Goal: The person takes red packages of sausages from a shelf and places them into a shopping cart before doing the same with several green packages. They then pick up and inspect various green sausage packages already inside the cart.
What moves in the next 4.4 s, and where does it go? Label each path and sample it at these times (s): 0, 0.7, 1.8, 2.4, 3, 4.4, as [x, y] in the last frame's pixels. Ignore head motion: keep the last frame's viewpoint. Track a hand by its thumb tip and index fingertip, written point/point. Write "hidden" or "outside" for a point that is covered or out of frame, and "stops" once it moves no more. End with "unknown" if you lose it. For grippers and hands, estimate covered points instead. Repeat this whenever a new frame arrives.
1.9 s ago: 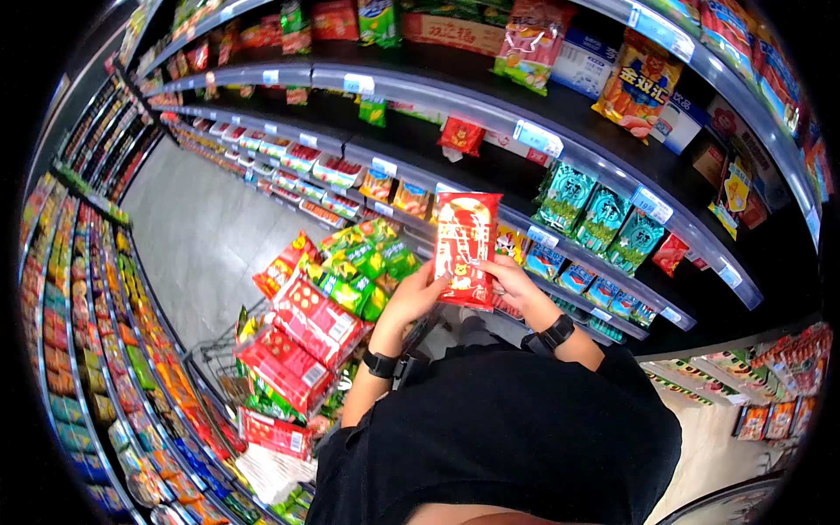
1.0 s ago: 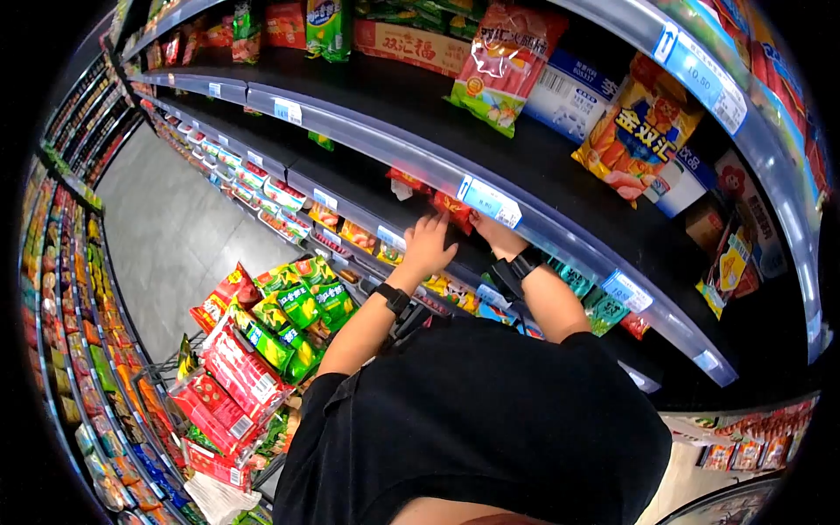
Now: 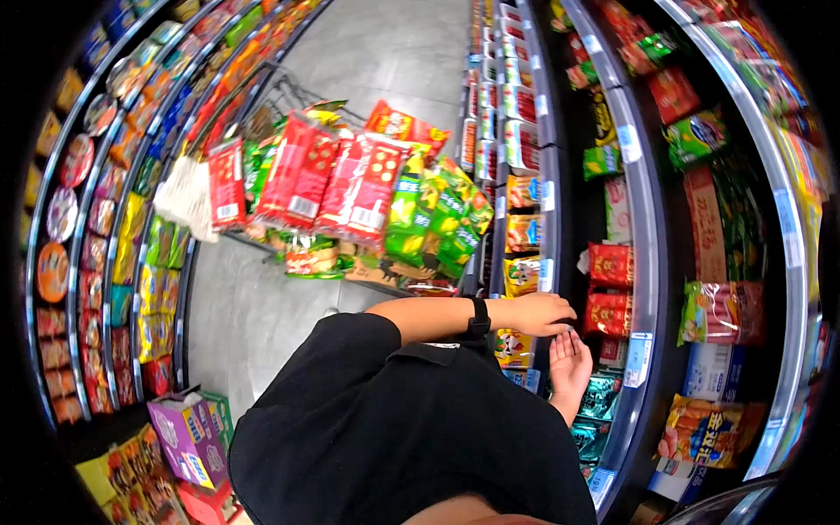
left hand: [563, 329]/[572, 317] [229, 221]/[219, 210] [205, 263]/[210, 264] [195, 221]/[193, 215] [224, 205]/[222, 201] [220, 198]/[220, 181]
right hand: [580, 341]/[573, 331] [279, 222]/[274, 218] [230, 233]/[232, 228] [244, 219]/[248, 210] [245, 207]/[249, 205] [223, 233]/[237, 203]

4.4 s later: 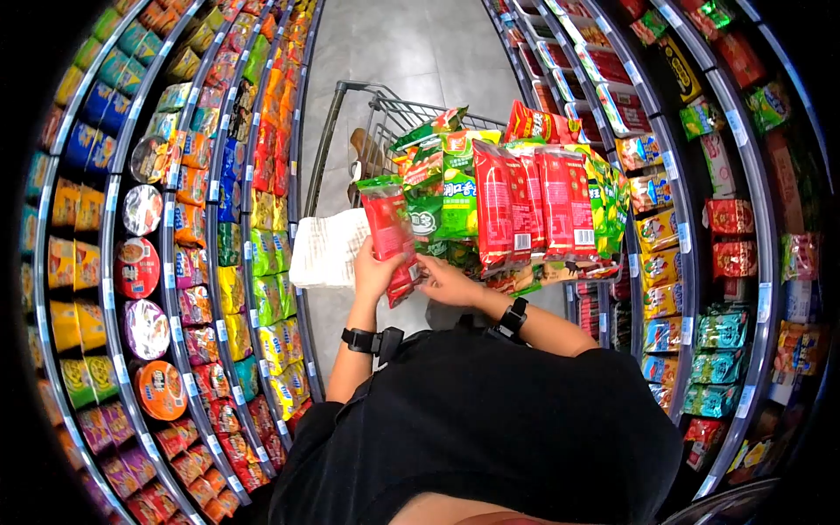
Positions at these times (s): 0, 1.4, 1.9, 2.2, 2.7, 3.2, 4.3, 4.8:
red sausage package: [391, 241] [404, 216] [372, 230] [369, 229] [377, 232] [373, 226] stops
red sausage package: [501, 205] [501, 205] [501, 205] [504, 198] [502, 200] [494, 189] [461, 182] [457, 193]
left hand: [402, 255]/[389, 236] [413, 281]/[405, 223] [355, 234]/[363, 216] [376, 229]/[371, 221] [378, 231]/[356, 224] [479, 234]/[475, 224] [475, 278]/[481, 214] [465, 262]/[472, 202]
right hand: [420, 290]/[418, 252] [494, 299]/[493, 252] [446, 289]/[442, 252] [495, 238]/[497, 220] [511, 241]/[530, 217] [490, 240]/[534, 204] [548, 285]/[563, 256] [541, 275]/[555, 251]

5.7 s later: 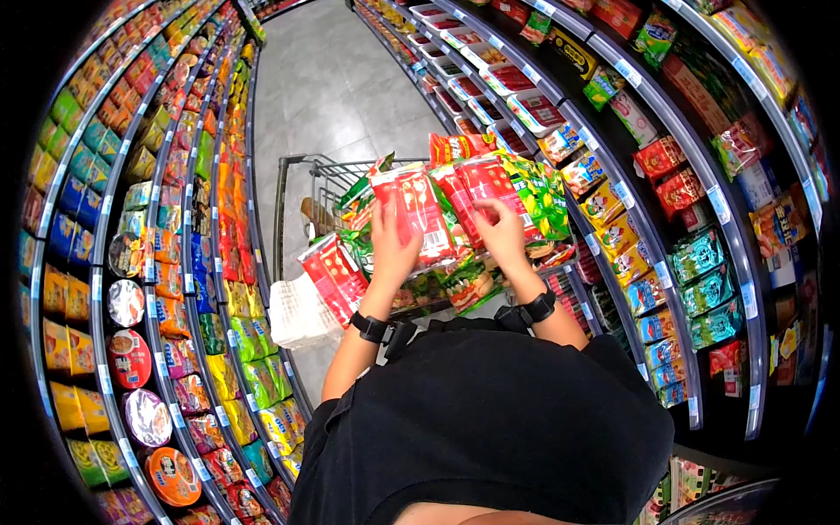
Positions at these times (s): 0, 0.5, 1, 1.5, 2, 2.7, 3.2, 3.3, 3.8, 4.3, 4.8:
red sausage package: [413, 214] [407, 209] [408, 207] [412, 207] [423, 198] [532, 261] [621, 282] [638, 279] [673, 218] [670, 216] hidden
left hand: [418, 232]/[392, 196] [429, 237]/[408, 200] [419, 248]/[398, 205] [413, 246]/[397, 200] [432, 241]/[400, 186] [504, 265]/[515, 251] [604, 276]/[605, 267] [622, 275]/[624, 267] [663, 215]/[661, 197] [673, 205]/[672, 197] [671, 211]/[672, 203]
right hand: [474, 216]/[479, 206] [474, 218]/[499, 187] [424, 229]/[437, 199] [409, 234]/[417, 209] [424, 232]/[426, 199] [540, 279]/[528, 265] [620, 298]/[615, 285] [637, 297]/[633, 284] [668, 231]/[673, 226] [676, 209]/[676, 208] [674, 214]/[675, 211]

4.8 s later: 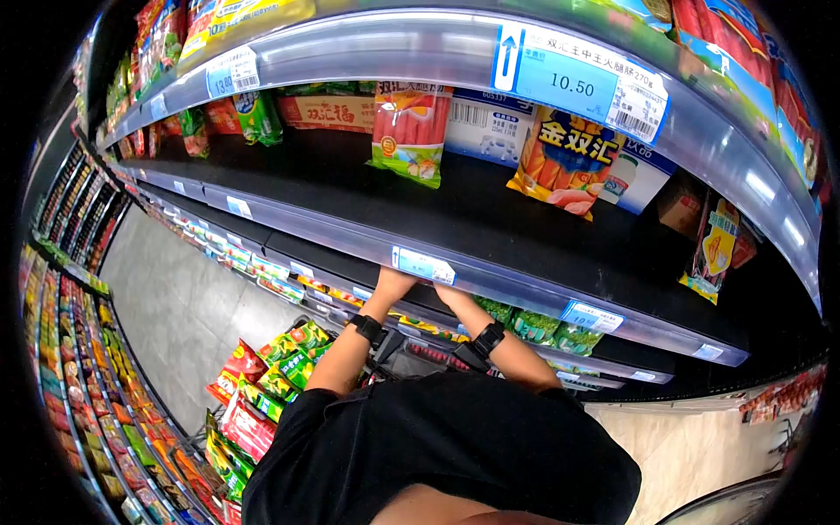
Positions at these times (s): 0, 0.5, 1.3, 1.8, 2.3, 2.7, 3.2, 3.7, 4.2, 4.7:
red sausage package: [232, 513] [232, 513] [232, 513] [232, 513] [232, 513] [232, 513] outside [255, 516] [249, 522] outside
left hand: [422, 268]/[418, 254] [433, 285]/[430, 259] [433, 266]/[430, 252] [400, 302]/[365, 268] [276, 493]/[263, 480] outside outside outside outside outside

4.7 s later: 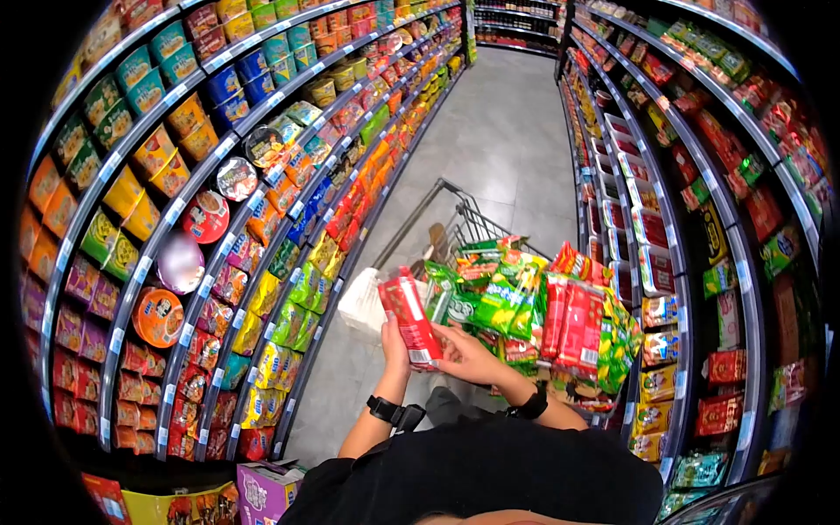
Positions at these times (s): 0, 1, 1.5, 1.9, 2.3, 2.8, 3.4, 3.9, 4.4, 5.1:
red sausage package: [411, 319] [606, 422] [687, 418] [707, 396] [717, 376] [721, 366] [718, 362] [722, 363] [722, 370] [722, 370]
left hand: [390, 317]/[402, 317] [630, 422]/[633, 430] [682, 408]/[678, 411] [694, 414]/[709, 383] [692, 409]/[712, 377] [699, 405]/[715, 374] [701, 400]/[716, 371] [702, 402]/[718, 371] [701, 399]/[716, 370] [690, 401]/[698, 377]
right hand: [440, 366]/[432, 323] [600, 458]/[590, 447] [684, 442]/[683, 433] [705, 405]/[707, 401] [722, 383]/[726, 380] [726, 375]/[726, 370] [715, 376]/[719, 370] [728, 375]/[723, 371] [720, 386]/[719, 384] [694, 411]/[695, 406]

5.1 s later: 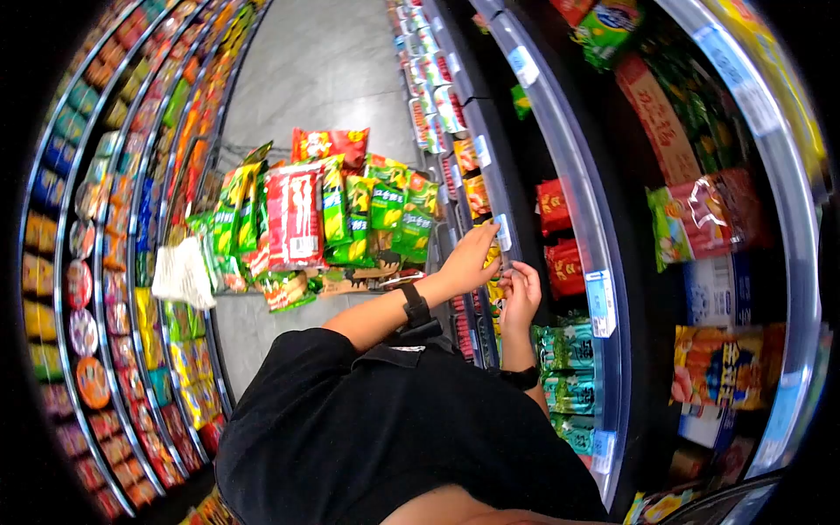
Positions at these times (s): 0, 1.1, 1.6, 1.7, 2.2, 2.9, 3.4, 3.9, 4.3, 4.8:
red sausage package: [295, 215] [291, 212] [298, 207] [295, 209] [279, 218] [355, 234] [534, 296] [560, 298] [550, 289] [565, 294]
left hand: [497, 260]/[497, 224] [281, 222]/[261, 194] [290, 226]/[266, 188] [292, 227]/[267, 188] [278, 229]/[261, 184] [355, 218]/[384, 232] [527, 263]/[535, 261] [552, 304]/[575, 272] [543, 297]/[556, 262] [542, 306]/[561, 255]
right hand: [516, 271]/[515, 263] [328, 231]/[329, 222] [310, 230]/[323, 213] [307, 228]/[321, 212] [273, 223]/[284, 203] [411, 234]/[415, 230] [536, 309]/[546, 300] [586, 284]/[574, 277] [561, 268]/[558, 262] [569, 305]/[574, 300]

